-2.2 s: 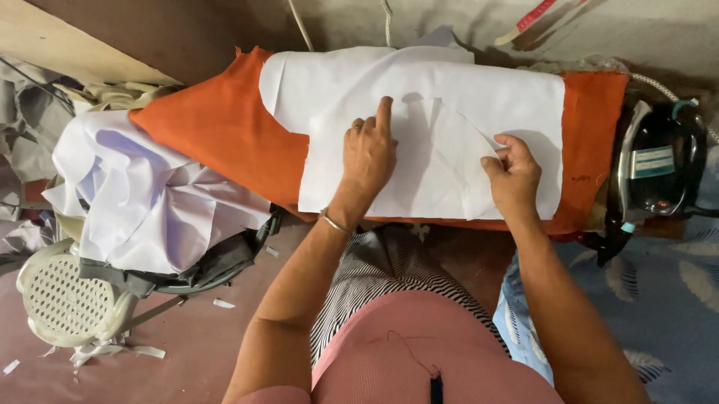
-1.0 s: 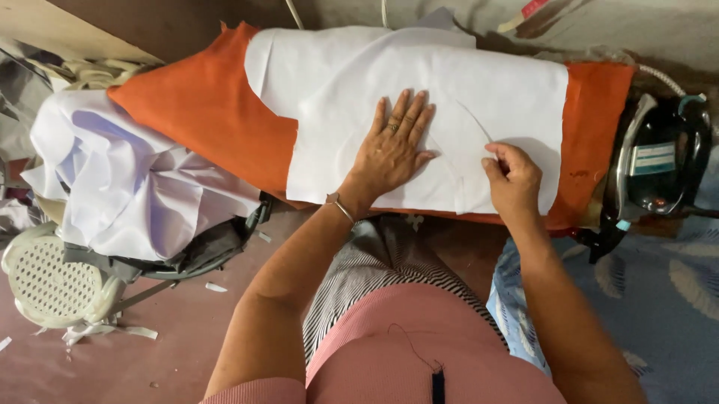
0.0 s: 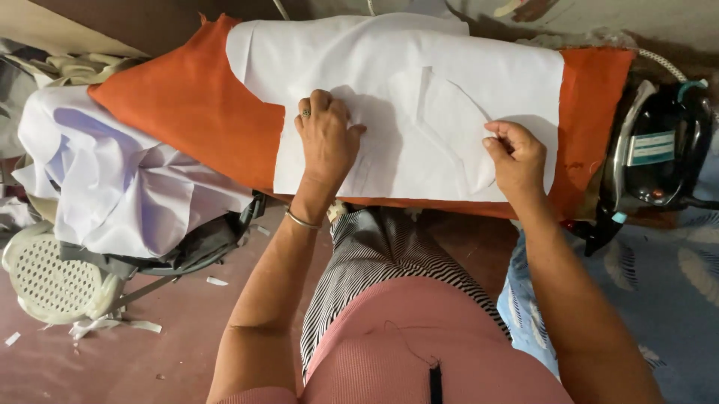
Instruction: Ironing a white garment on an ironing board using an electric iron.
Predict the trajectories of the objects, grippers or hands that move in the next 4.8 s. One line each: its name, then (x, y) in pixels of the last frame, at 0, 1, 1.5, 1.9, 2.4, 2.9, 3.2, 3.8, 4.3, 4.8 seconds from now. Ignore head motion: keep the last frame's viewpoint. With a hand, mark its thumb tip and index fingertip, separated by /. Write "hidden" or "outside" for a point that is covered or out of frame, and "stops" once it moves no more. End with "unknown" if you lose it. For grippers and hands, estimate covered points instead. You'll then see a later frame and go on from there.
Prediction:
black and chrome electric iron: (655, 150) (655, 150) (655, 150) (655, 150) (651, 153) (645, 147) (670, 167) (522, 150) (506, 123) (511, 136)
left hand: (360, 131)/(344, 125) (385, 117)/(371, 121) (452, 119)/(463, 93) (463, 133)/(451, 79) (468, 134)/(452, 74) (481, 139)/(454, 79) (483, 143)/(442, 80) (448, 125)/(436, 80) (415, 137)/(403, 97) (393, 143)/(386, 104)
right hand: (486, 139)/(487, 127) (453, 126)/(445, 104) (445, 134)/(446, 109) (478, 171)/(489, 129) (692, 144)/(685, 141) (689, 116)/(666, 132) (705, 141)/(685, 156) (537, 123)/(531, 138) (513, 88)/(514, 109) (518, 100)/(520, 123)

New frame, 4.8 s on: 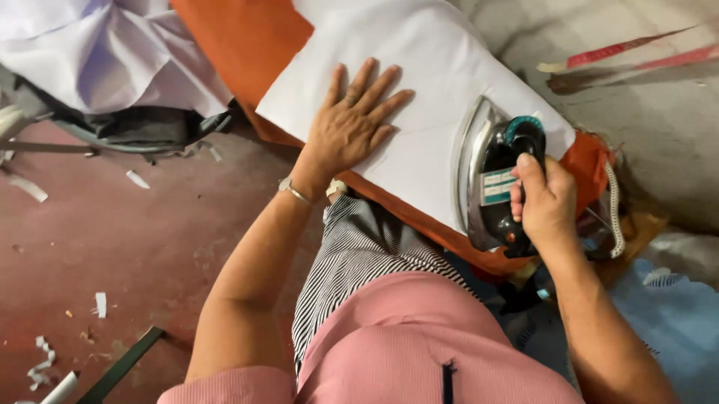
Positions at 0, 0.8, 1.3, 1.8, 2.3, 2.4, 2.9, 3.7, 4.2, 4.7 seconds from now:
black and chrome electric iron: (501, 184) (622, 215) (629, 261) (632, 258) (627, 265) (627, 264) (625, 259) (550, 224) (533, 212) (528, 209)
small curved white fabric piece: (433, 144) (433, 144) (458, 154) (471, 162) (476, 159) (475, 158) (477, 166) (474, 170) (462, 161) (454, 158)
left hand: (400, 131)/(414, 90) (473, 129)/(463, 88) (471, 124)/(473, 109) (509, 138)/(502, 128) (501, 118)/(496, 115) (499, 118)/(493, 115) (494, 119)/(491, 110) (499, 123)/(493, 115) (465, 126)/(474, 95) (428, 120)/(435, 99)
right hand: (528, 154)/(517, 176) (665, 189)/(638, 204) (658, 243)/(637, 253) (662, 243)/(638, 251) (653, 250)/(632, 258) (653, 249)/(632, 257) (652, 246)/(630, 253) (564, 205)/(546, 215) (542, 191)/(529, 209) (540, 187)/(529, 203)

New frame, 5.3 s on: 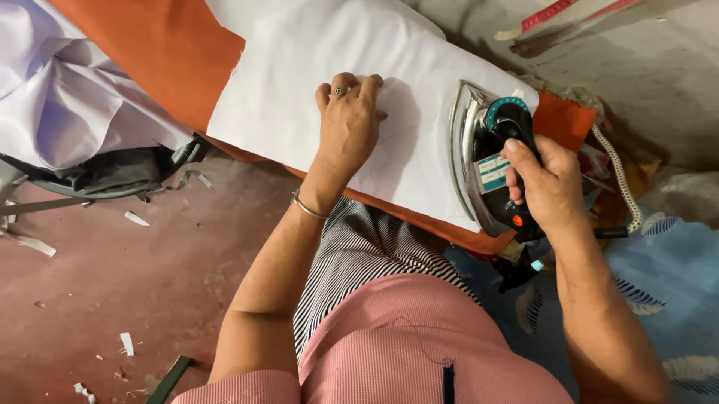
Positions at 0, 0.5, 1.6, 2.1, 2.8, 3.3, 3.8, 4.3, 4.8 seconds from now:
black and chrome electric iron: (495, 168) (492, 169) (492, 170) (483, 163) (479, 149) (480, 182) (477, 208) (473, 134) (475, 159)
left hand: (379, 117)/(377, 88) (395, 123)/(409, 101) (359, 153)/(359, 110) (361, 165)/(360, 114) (359, 161)/(358, 111) (360, 165)/(357, 113) (359, 160)/(358, 111) (357, 159)/(356, 110) (426, 114)/(444, 82)
right hand: (511, 143)/(503, 161) (504, 140)/(525, 114) (487, 141)/(516, 93) (484, 129)/(514, 82) (484, 109)/(513, 58) (484, 149)/(516, 106) (472, 169)/(505, 121) (482, 86)/(519, 45) (479, 118)/(519, 78)

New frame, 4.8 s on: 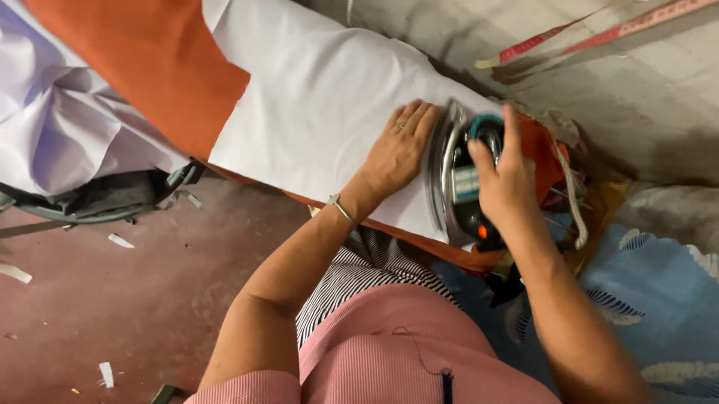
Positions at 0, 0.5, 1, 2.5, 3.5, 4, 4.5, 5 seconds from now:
black and chrome electric iron: (470, 181) (474, 196) (476, 225) (460, 219) (435, 166) (396, 177) (362, 195) (354, 195)
left hand: (421, 138)/(438, 109) (423, 142)/(429, 106) (420, 148)/(427, 110) (424, 149)/(430, 106) (366, 156)/(355, 115) (332, 161)/(295, 138) (278, 195)/(300, 172) (259, 185)/(298, 163)
right hand: (473, 143)/(507, 108) (472, 167)/(507, 129) (475, 198)/(505, 160) (464, 193)/(505, 163) (426, 133)/(448, 87) (367, 161)/(366, 106) (334, 188)/(322, 132) (330, 196)/(332, 141)

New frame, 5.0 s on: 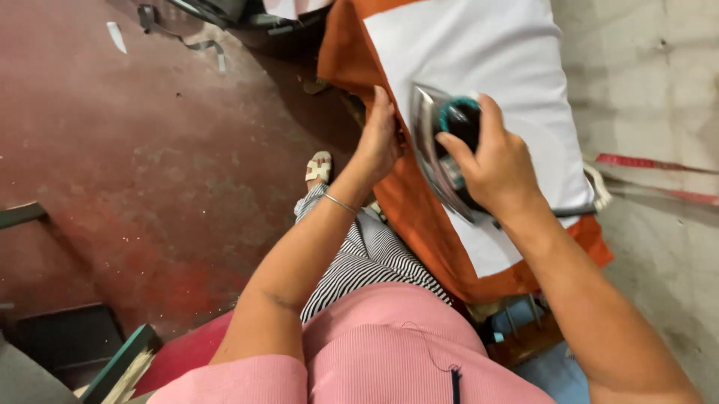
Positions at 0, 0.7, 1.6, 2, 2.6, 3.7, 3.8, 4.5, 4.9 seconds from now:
black and chrome electric iron: (458, 157) (453, 150) (488, 150) (506, 151) (491, 149) (480, 167) (478, 166) (488, 159) (485, 156)
left hand: (382, 82)/(402, 98) (363, 91)/(413, 104) (384, 96)/(402, 121) (452, 59)/(443, 11) (431, 35)/outside (433, 32)/outside stops
right hand: (444, 141)/(479, 99) (434, 138)/(464, 101) (471, 170)/(484, 121) (489, 155)/(515, 112) (476, 165)/(497, 114) (454, 197)/(466, 147) (456, 197)/(469, 148) (466, 181)/(483, 136) (458, 174)/(479, 126)

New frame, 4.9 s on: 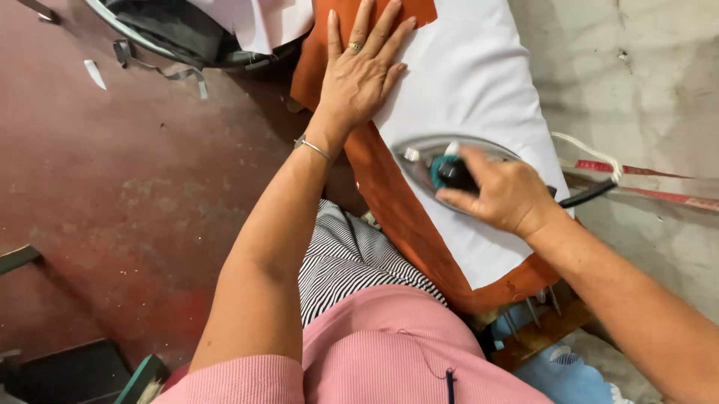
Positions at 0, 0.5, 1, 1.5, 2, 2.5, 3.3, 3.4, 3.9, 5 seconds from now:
black and chrome electric iron: (466, 177) (473, 165) (500, 163) (519, 182) (492, 182) (465, 195) (495, 258) (491, 256) (481, 259) (489, 182)
left hand: (408, 62)/(413, 16) (411, 58)/(418, 12) (415, 60)/(416, 12) (414, 74)/(440, 30) (425, 84)/(437, 41) (423, 81)/(435, 39) (433, 77)/(436, 32) stops
right hand: (442, 196)/(458, 148) (453, 178)/(479, 130) (490, 143)/(524, 124) (518, 151)/(547, 152) (484, 158)/(506, 150) (446, 187)/(474, 168) (471, 271)/(499, 242) (464, 269)/(493, 243) (459, 276)/(485, 245) (478, 155)/(507, 150)

